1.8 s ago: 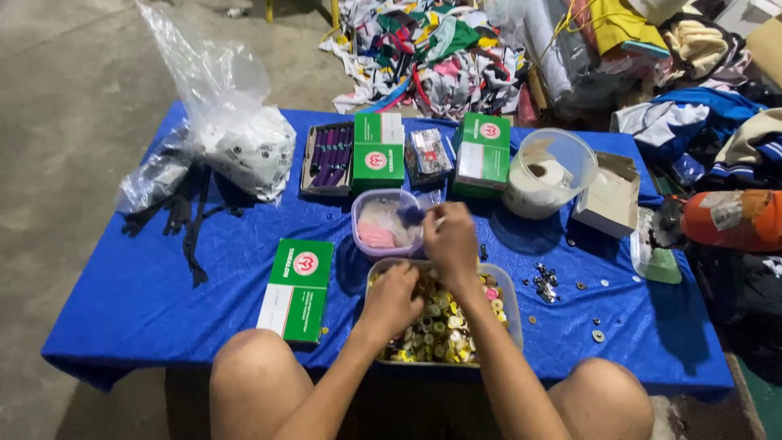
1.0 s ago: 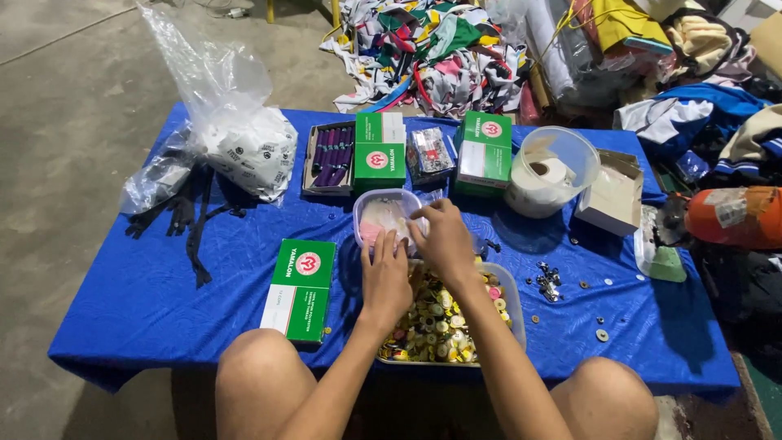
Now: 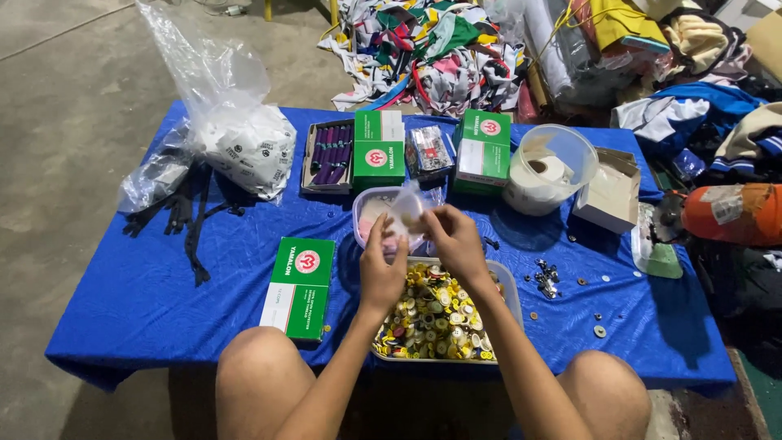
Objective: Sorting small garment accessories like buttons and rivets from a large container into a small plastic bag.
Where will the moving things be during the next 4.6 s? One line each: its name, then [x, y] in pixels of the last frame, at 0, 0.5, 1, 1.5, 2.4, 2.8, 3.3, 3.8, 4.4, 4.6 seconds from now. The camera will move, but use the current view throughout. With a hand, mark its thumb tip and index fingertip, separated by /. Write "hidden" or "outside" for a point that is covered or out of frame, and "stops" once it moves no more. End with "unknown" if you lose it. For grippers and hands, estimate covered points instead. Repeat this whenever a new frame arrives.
small clear plastic bag of pale buttons: [402, 218] [425, 264] [429, 280] [437, 275] [431, 283] [403, 264] [395, 271] [418, 277] [418, 281] [418, 287]
left hand: [406, 239]/[389, 214] [419, 241]/[421, 246] [433, 268]/[433, 262] [442, 280]/[438, 269] [441, 281]/[440, 278] [417, 259]/[413, 254] [391, 233]/[415, 254] [433, 286]/[424, 267] [433, 300]/[429, 267] [432, 304]/[428, 277]
right hand: [422, 214]/[419, 216] [428, 283]/[428, 280] [451, 273]/[454, 253] [456, 279]/[460, 274] [439, 298]/[438, 298] [440, 295]/[436, 276] [442, 303]/[435, 294] [445, 293]/[441, 290] [456, 277]/[456, 275] [456, 291]/[451, 284]

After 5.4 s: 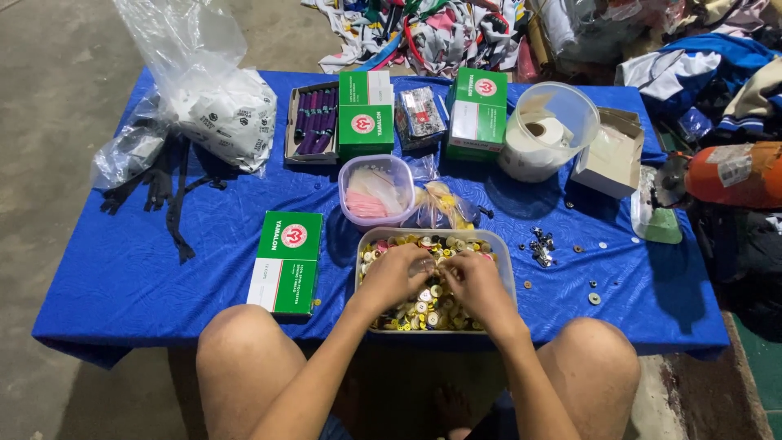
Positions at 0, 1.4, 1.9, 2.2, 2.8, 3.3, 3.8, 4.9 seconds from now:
small clear plastic bag of pale buttons: [422, 265] [421, 264] [422, 264] [423, 259] [427, 264] [422, 265] [413, 245] [417, 265]
left hand: [427, 276]/[431, 261] [430, 281]/[437, 248] [436, 276]/[430, 253] [438, 266]/[437, 252] [434, 249]/[451, 259] [432, 247]/[448, 253] [420, 246]/[425, 236] [416, 278]/[426, 257]
right hand: [446, 274]/[438, 269] [439, 263]/[434, 246] [442, 264]/[432, 248] [445, 262]/[436, 247] [450, 254]/[448, 243] [435, 262]/[427, 251] [453, 246]/[452, 240] [435, 276]/[431, 265]

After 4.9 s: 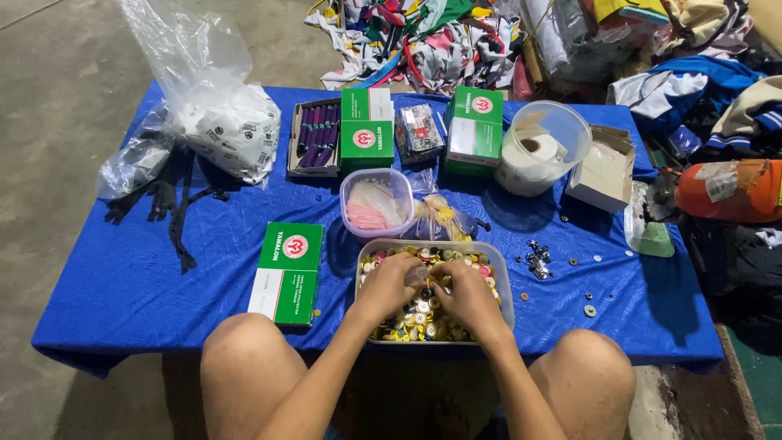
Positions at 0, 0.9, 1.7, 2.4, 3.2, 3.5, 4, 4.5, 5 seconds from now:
small clear plastic bag of pale buttons: [417, 275] [413, 263] [410, 258] [419, 268] [416, 263] [405, 267] [406, 267] [408, 257] [411, 258]
left hand: [415, 289]/[425, 268] [429, 272]/[428, 261] [427, 269]/[424, 256] [437, 281]/[430, 264] [431, 276]/[428, 263] [416, 285]/[411, 261] [415, 276]/[415, 267] [430, 260]/[429, 250] [435, 262]/[435, 254]
right hand: [434, 287]/[430, 276] [425, 270]/[423, 260] [432, 265]/[429, 259] [431, 260]/[428, 254] [447, 255]/[444, 247] [442, 269]/[439, 263] [429, 284]/[426, 276] [430, 266]/[431, 257] [433, 263]/[434, 251]

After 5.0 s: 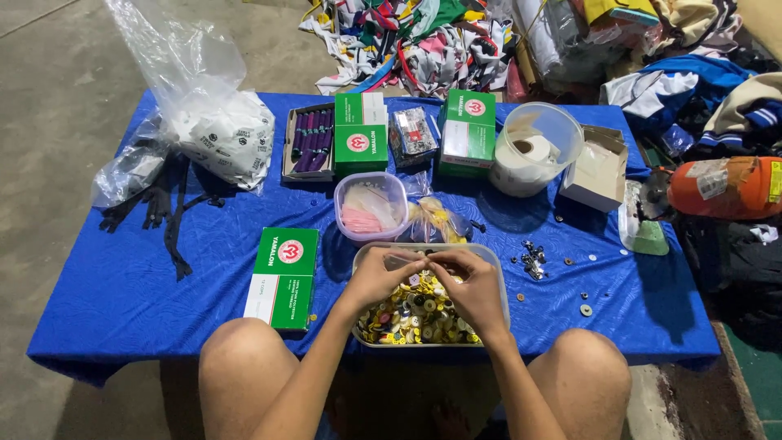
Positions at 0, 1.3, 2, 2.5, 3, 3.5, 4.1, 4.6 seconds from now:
small clear plastic bag of pale buttons: [404, 262] [403, 259] [401, 277] [390, 262] [375, 247] [369, 244] stops
left hand: [428, 265]/[428, 256] [422, 276]/[418, 261] [406, 293]/[403, 279] [403, 271]/[402, 265] [395, 241]/[391, 237] [393, 235]/[389, 230] stops
right hand: [426, 266]/[427, 254] [438, 255]/[430, 247] [419, 286]/[414, 276] [415, 291]/[413, 281] [398, 284]/[391, 278] [389, 277]/[386, 275] [384, 287]/[383, 279] [390, 284]/[385, 278]

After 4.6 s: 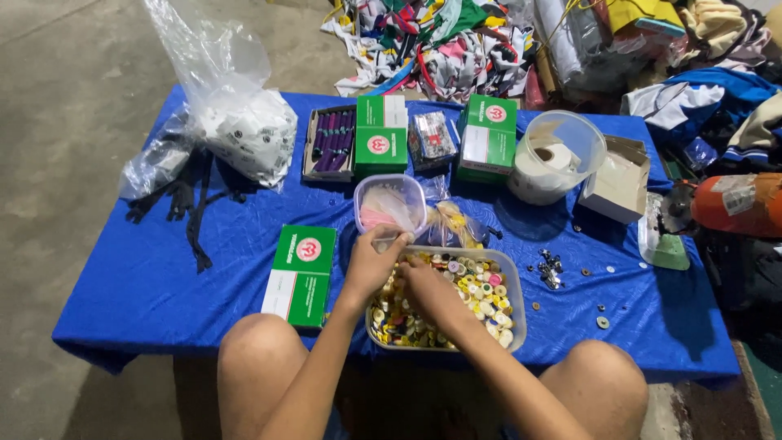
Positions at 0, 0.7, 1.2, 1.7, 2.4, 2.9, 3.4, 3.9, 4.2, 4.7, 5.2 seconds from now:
small clear plastic bag of pale buttons: [385, 243] [382, 241] [381, 242] [384, 245] [399, 258] [402, 257] [410, 260] [384, 241] [379, 239] [377, 235] [384, 240]
left hand: [408, 236]/[407, 231] [406, 235]/[405, 231] [405, 235]/[404, 230] [407, 238]/[406, 232] [423, 261]/[424, 251] [424, 260]/[420, 248] [436, 263]/[432, 252] [407, 235]/[403, 235] [401, 229]/[400, 230] [400, 228]/[398, 229] [407, 238]/[401, 234]
right hand: [405, 286]/[400, 280] [393, 306]/[397, 291] [390, 301]/[400, 291] [387, 305]/[398, 294] [429, 260]/[423, 257] [443, 259]/[428, 258] [443, 260]/[428, 256] [425, 285]/[422, 277] [423, 275]/[414, 276] [386, 291]/[374, 288] [394, 285]/[388, 280]

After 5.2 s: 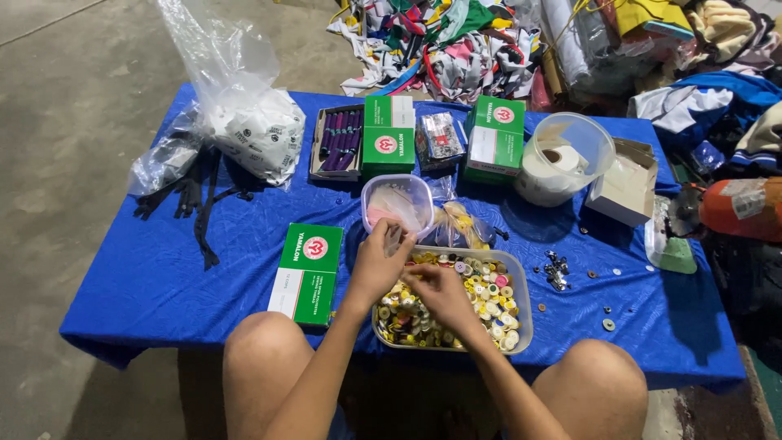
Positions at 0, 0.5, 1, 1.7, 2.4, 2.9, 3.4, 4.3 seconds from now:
small clear plastic bag of pale buttons: [393, 240] [435, 272] [435, 276] [436, 276] [428, 271] [399, 250] [387, 237] [396, 239]
left hand: [416, 237]/[410, 234] [454, 282]/[452, 269] [457, 287]/[456, 271] [448, 291]/[446, 271] [446, 287]/[443, 268] [415, 238]/[417, 242] [415, 235]/[406, 232] [422, 231]/[416, 235]
right hand: [403, 284]/[397, 279] [451, 275]/[442, 261] [447, 267]/[435, 250] [454, 280]/[435, 259] [443, 275]/[433, 266] [442, 265]/[437, 254] [411, 303]/[405, 290] [413, 304]/[414, 294]

